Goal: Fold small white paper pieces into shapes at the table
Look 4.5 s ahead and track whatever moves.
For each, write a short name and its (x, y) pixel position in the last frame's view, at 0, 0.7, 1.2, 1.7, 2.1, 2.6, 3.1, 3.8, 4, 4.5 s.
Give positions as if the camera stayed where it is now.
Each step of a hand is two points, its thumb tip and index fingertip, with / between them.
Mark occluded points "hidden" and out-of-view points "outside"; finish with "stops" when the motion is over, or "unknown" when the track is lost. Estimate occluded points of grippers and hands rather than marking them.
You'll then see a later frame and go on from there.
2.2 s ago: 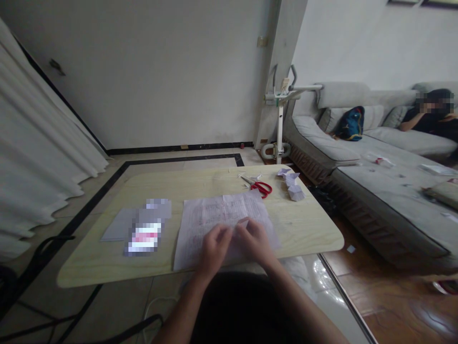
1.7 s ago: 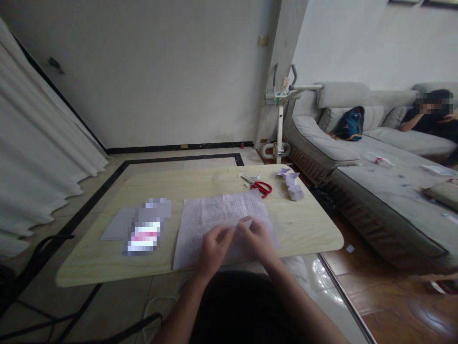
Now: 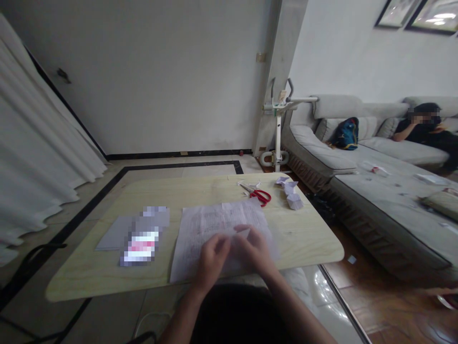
small white folded paper: (241, 234) (235, 234) (232, 237) (233, 235) (233, 237) (230, 240) (230, 238) stops
right hand: (237, 236)/(236, 232) (236, 237)/(232, 231) (235, 237)/(231, 239) (233, 238)/(238, 239) (233, 237)/(239, 244) (235, 236)/(241, 245) (237, 234)/(240, 243) stops

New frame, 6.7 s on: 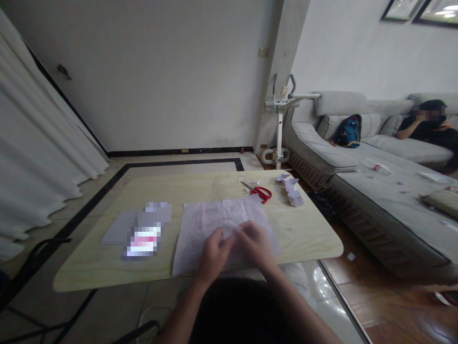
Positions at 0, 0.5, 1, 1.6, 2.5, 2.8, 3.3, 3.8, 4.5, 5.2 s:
small white folded paper: (230, 231) (231, 230) (228, 240) (227, 242) (233, 243) (232, 242) (230, 237) (229, 236) (228, 235) (232, 237)
left hand: (235, 236)/(230, 242) (232, 234)/(231, 240) (229, 233)/(227, 241) (228, 232)/(225, 241) (229, 234)/(229, 244) (228, 233)/(228, 245) (231, 233)/(233, 235) (234, 235)/(233, 235) (230, 233)/(230, 231) (229, 233)/(229, 237)

